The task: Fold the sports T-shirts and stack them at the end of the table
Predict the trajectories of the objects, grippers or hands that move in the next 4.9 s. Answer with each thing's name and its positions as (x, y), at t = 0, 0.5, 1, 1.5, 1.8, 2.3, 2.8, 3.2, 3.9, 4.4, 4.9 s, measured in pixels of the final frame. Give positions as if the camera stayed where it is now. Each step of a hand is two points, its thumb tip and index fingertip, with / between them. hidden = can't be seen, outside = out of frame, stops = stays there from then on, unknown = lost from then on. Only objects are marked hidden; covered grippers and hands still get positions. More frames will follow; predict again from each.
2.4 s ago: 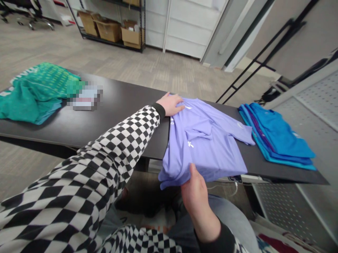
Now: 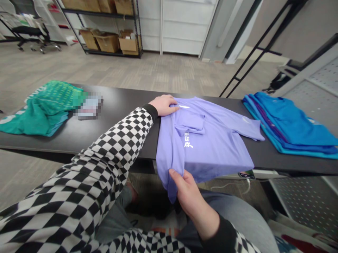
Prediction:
left hand: (177, 108)/(178, 105) (196, 117)/(196, 113) (208, 113)/(207, 114) (211, 109)/(208, 107) (199, 123)/(201, 113) (186, 112)/(186, 103) stops
right hand: (170, 168)/(167, 176) (165, 166)/(163, 176) (164, 165)/(160, 173) (164, 166)/(162, 175) (166, 165)/(166, 174) (178, 166)/(178, 177) (188, 164)/(188, 179) (183, 167)/(185, 168) (185, 167)/(184, 172) (186, 162)/(188, 159) (191, 154)/(190, 155)

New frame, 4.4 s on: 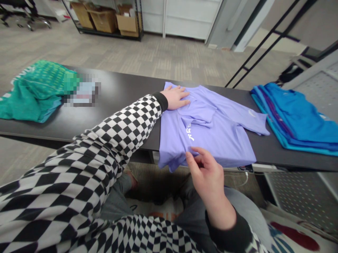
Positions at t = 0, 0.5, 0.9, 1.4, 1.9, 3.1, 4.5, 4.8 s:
right hand: (187, 154)/(189, 151) (193, 146)/(191, 147) (188, 152)/(187, 145) (184, 161)/(185, 170) (189, 160)/(188, 166) (186, 159)/(185, 165) (183, 168)/(181, 167) (184, 168)/(183, 171)

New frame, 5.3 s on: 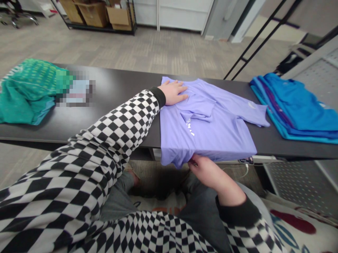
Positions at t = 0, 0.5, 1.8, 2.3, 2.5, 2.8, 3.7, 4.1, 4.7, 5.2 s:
lavender sports T-shirt: (206, 122) (207, 122) (205, 122) (204, 123) (206, 122) (205, 123) (194, 123) (185, 121) (190, 122) (189, 121)
left hand: (187, 97)/(189, 88) (187, 96)/(189, 88) (187, 97)/(189, 88) (187, 97)/(189, 88) (187, 97)/(189, 88) (188, 96)/(190, 87) (170, 93)/(166, 83) (162, 90)/(160, 80) (184, 109)/(188, 97) (188, 109)/(191, 98)
right hand: (189, 163)/(185, 163) (183, 165)/(181, 164) (175, 164)/(176, 160) unknown

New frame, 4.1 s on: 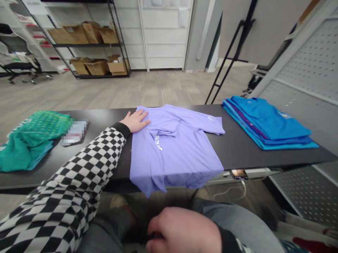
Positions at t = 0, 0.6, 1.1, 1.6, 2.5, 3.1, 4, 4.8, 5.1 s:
lavender sports T-shirt: (174, 144) (179, 144) (176, 144) (166, 147) (166, 146) (167, 146) (165, 146) stops
left hand: (149, 120)/(147, 112) (168, 135)/(171, 123) (170, 135)/(174, 124) (133, 106)/(140, 107) (147, 121)/(149, 120) (148, 119)/(144, 119) (140, 118)/(141, 116) (139, 134)/(138, 133) (141, 144)/(145, 134)
right hand: (149, 249)/(153, 245) (216, 118)/(223, 120) (206, 100)/(211, 101) (152, 108)/(151, 108) (175, 120)/(174, 117) (166, 121)/(167, 112) (168, 115)/(169, 109) stops

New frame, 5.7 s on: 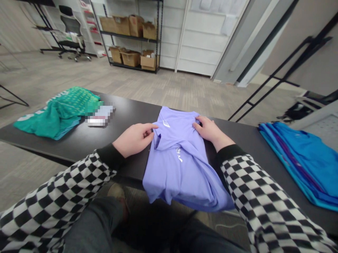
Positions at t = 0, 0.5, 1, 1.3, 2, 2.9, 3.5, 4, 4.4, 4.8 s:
lavender sports T-shirt: (181, 155) (180, 155) (181, 155) (181, 154) (182, 155) (181, 154) (180, 157) (175, 159) (173, 161) (173, 157)
left hand: (154, 136)/(159, 130) (158, 119)/(160, 118) (166, 111)/(163, 111) (167, 125)/(169, 114) unknown
right hand: (193, 123)/(193, 118) (193, 123)/(192, 118) (193, 123)/(193, 118) (193, 123)/(193, 118) (193, 123)/(194, 118) (206, 132)/(210, 141) (216, 176)/(220, 183) (189, 207)/(188, 201) (177, 207)/(174, 203) (164, 215)/(155, 213)

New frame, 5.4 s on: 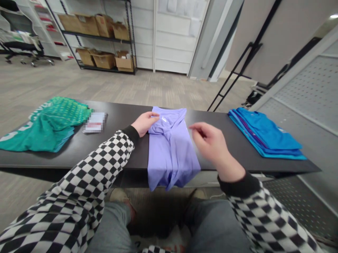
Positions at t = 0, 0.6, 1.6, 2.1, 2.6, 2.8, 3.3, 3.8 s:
left hand: (161, 119)/(159, 116) (159, 128)/(161, 117) (151, 119)/(153, 116) (152, 117)/(154, 118) (153, 116)/(155, 116) (150, 114)/(153, 113) (158, 122)/(154, 125) (156, 118)/(156, 118)
right hand: (193, 132)/(187, 129) (183, 113)/(182, 114) (182, 109)/(181, 105) (181, 112)/(180, 110) (181, 114)/(180, 111) (181, 115)/(180, 111) (180, 113)/(180, 110) (179, 112)/(179, 111)

